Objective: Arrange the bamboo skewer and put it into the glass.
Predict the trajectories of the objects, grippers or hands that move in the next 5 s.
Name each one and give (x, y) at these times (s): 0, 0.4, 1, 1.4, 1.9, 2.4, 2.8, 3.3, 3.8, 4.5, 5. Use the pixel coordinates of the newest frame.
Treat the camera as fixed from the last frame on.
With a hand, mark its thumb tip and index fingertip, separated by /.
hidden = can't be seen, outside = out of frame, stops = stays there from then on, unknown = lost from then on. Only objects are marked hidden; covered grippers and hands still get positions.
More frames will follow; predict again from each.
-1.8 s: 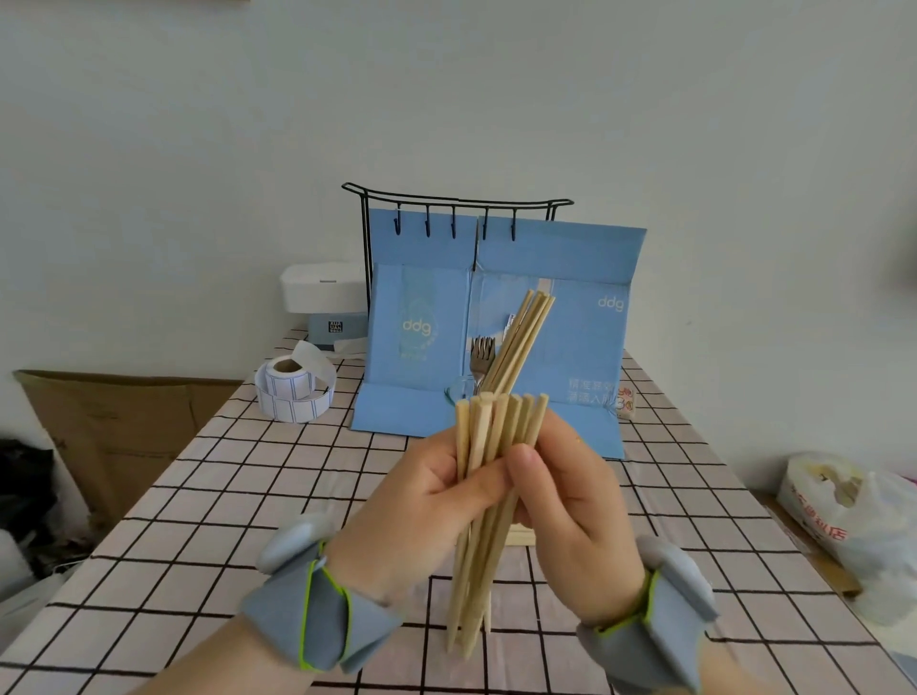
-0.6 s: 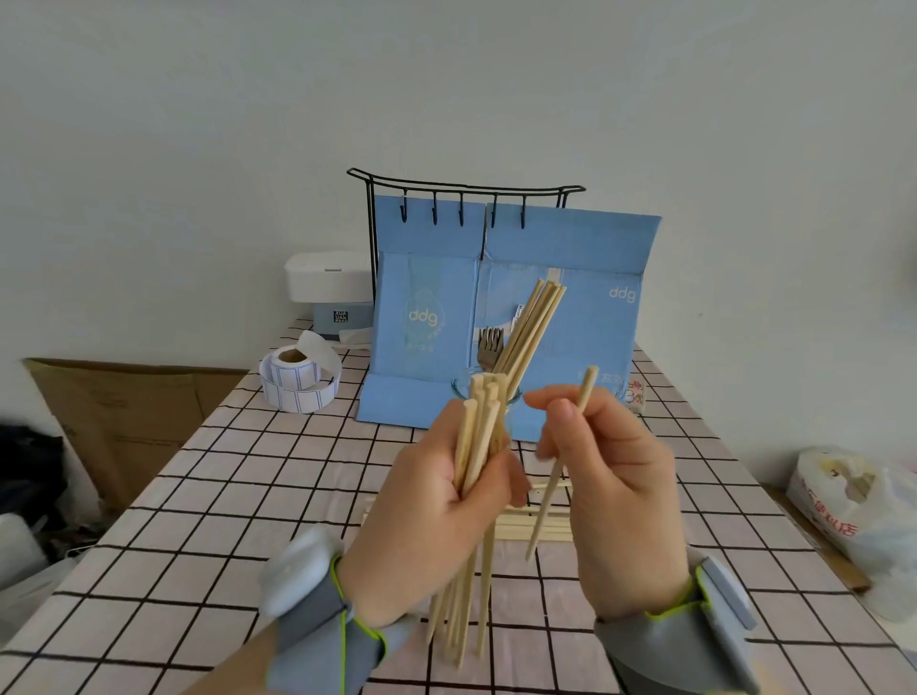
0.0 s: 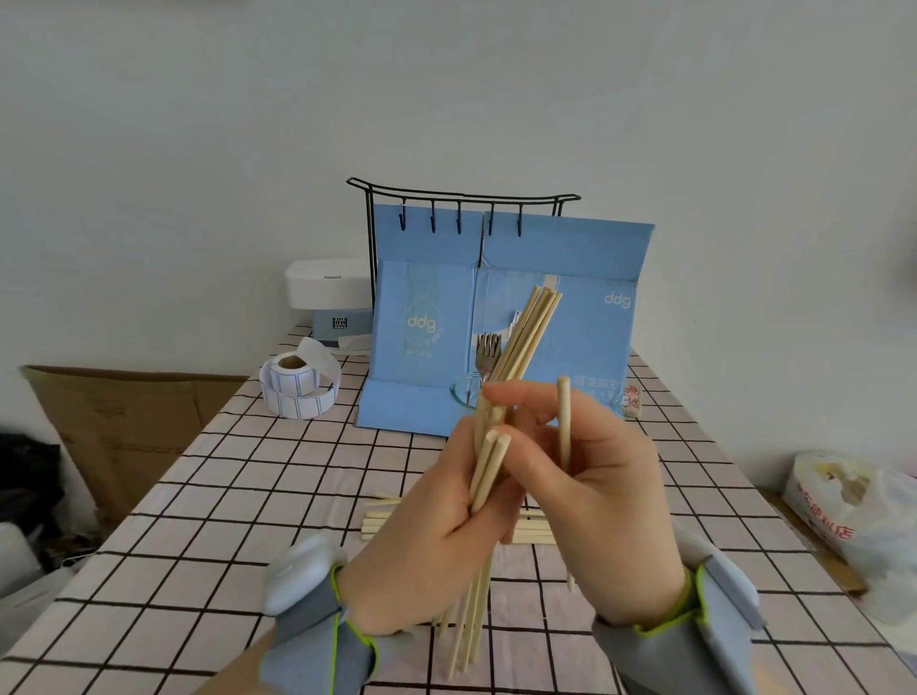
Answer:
bundle of bamboo skewers: (479, 530) (469, 526) (412, 477) (428, 499) (418, 490) (421, 486) (428, 497) (451, 508) (456, 481) (545, 242) (519, 318)
left hand: (527, 476)/(541, 461) (505, 456)/(525, 459) (450, 392)/(461, 411) (467, 416)/(478, 409) (456, 412)/(457, 408) (469, 417)/(449, 457) (476, 424)/(486, 456) (510, 496)/(506, 503) (489, 496)/(499, 464) (558, 278)/(543, 311) (524, 339)/(529, 327)
right hand: (495, 438)/(473, 406) (504, 410)/(510, 404) (548, 350)/(528, 354) (487, 385)/(495, 352) (458, 466)/(459, 468) (443, 546)/(430, 546) (417, 572)/(418, 575) (444, 454)/(444, 391) (421, 435)/(418, 453) (530, 184)/(546, 216) (496, 265)/(523, 249)

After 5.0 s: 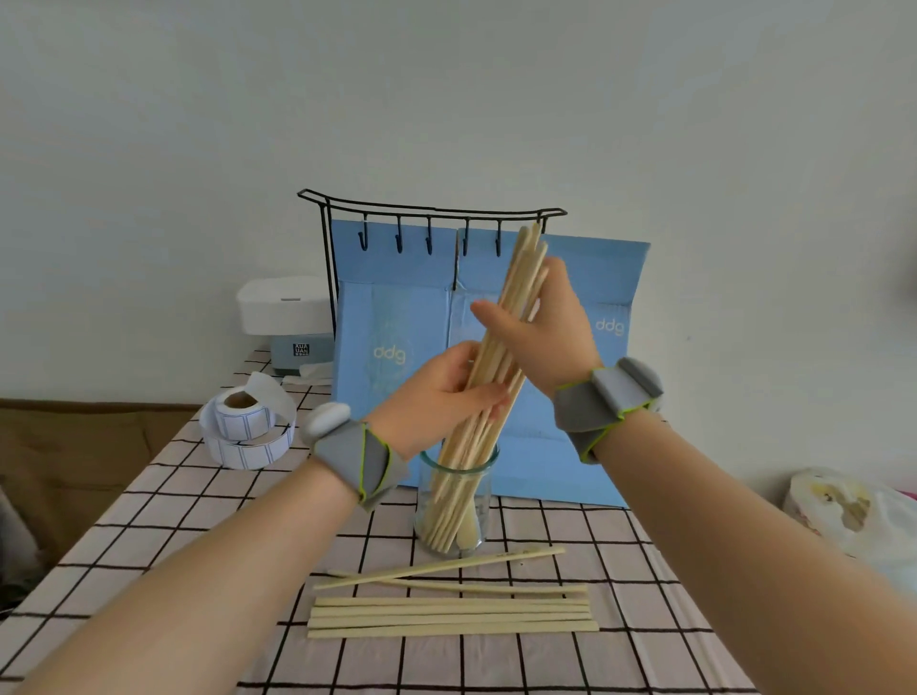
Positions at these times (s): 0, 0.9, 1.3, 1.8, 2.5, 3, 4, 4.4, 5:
bundle of bamboo skewers: (497, 361) (474, 424) (480, 443) (480, 443) (480, 443) hidden hidden hidden hidden
bundle of bamboo skewers: (453, 608) (453, 608) (453, 608) (414, 615) (418, 606) (481, 617) outside (465, 651) (453, 643)
left hand: (504, 385)/(510, 370) (526, 394)/(499, 346) (466, 421)/(464, 374) (405, 616)/(403, 572) (387, 570)/(395, 555) (507, 527)/(504, 480) (513, 569)/(523, 538) (479, 511)/(508, 529) (478, 514)/(517, 523)
right hand: (469, 297)/(501, 276) (458, 306)/(457, 329) (484, 352)/(484, 330) (443, 608)/(423, 571) (414, 590)/(419, 601) (436, 561)/(424, 601) (483, 658)/(406, 603) (477, 567)/(434, 520) (436, 547)/(400, 552)

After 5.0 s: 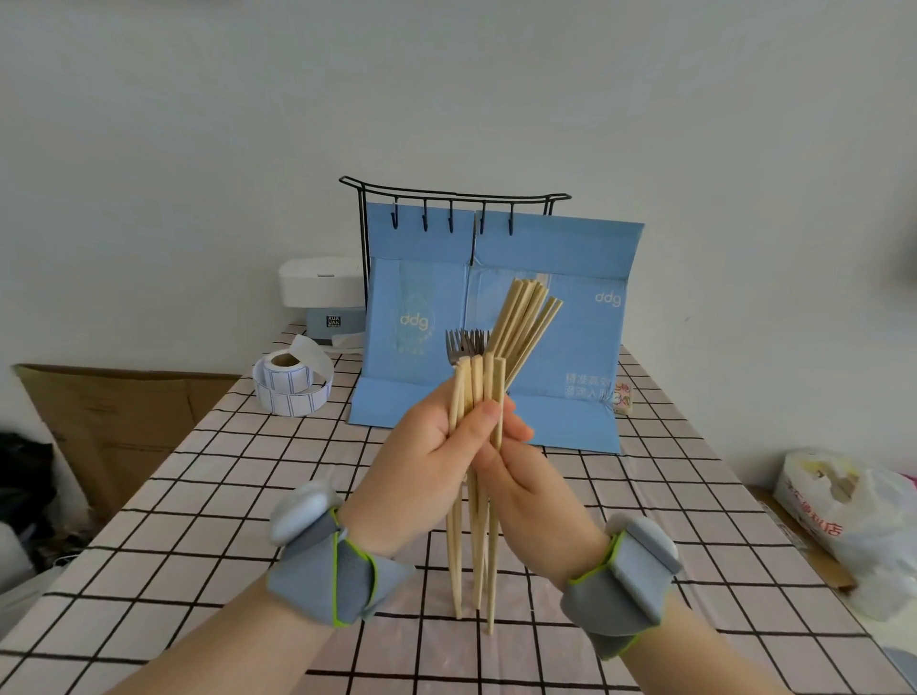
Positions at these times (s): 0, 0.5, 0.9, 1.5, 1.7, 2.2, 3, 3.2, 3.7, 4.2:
bundle of bamboo skewers: (476, 484) (459, 473) (456, 470) (457, 486) (460, 487) (463, 490) (455, 446) (436, 439) (406, 422) (456, 489)
left hand: (494, 399)/(522, 413) (486, 384)/(515, 398) (477, 385)/(515, 388) (437, 371)/(493, 369) (454, 359)/(504, 366) (465, 371)/(498, 355) (366, 321)/(354, 345) (410, 395)/(411, 334) (438, 319)/(428, 358) (527, 401)/(484, 349)
right hand: (462, 434)/(438, 425) (487, 432)/(456, 424) (480, 426)/(476, 436) (446, 463)/(436, 444) (441, 458)/(443, 441) (452, 440)/(448, 436) (610, 388)/(622, 407) (563, 418)/(570, 421) (517, 406)/(508, 489) (462, 503)/(426, 431)

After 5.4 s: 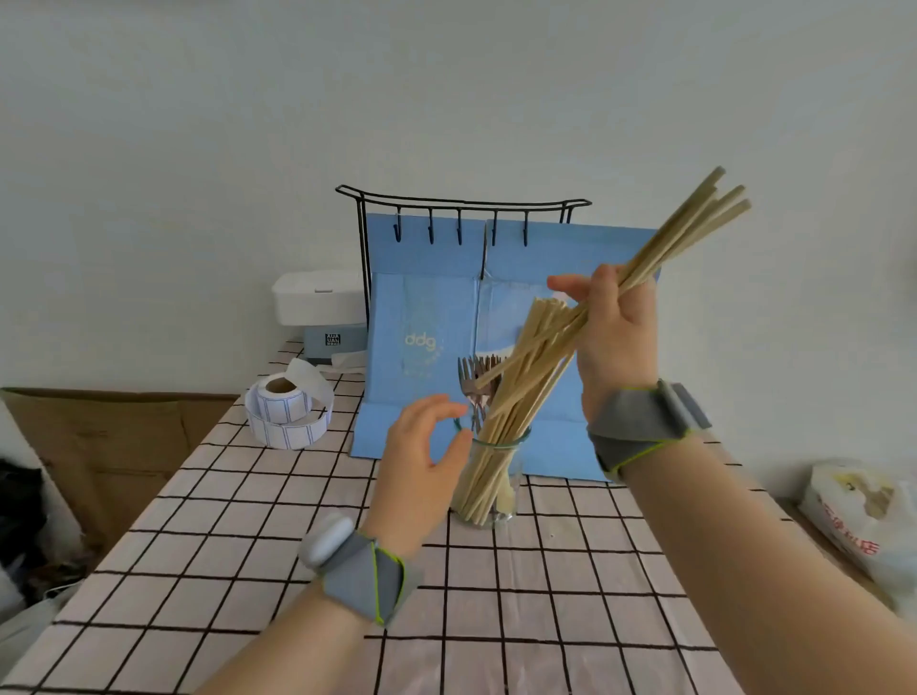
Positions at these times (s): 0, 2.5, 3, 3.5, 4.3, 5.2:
bundle of bamboo skewers: (513, 411) (544, 533) (546, 556) (552, 466) (499, 397) (506, 404)
metal forks: (477, 384) hidden hidden (483, 456) (460, 387) (458, 385)
right hand: (603, 264)/(591, 275) (467, 547)/(478, 527) (468, 574)/(471, 538) (505, 469)/(522, 437) (481, 369)/(487, 365) (480, 364)/(486, 373)

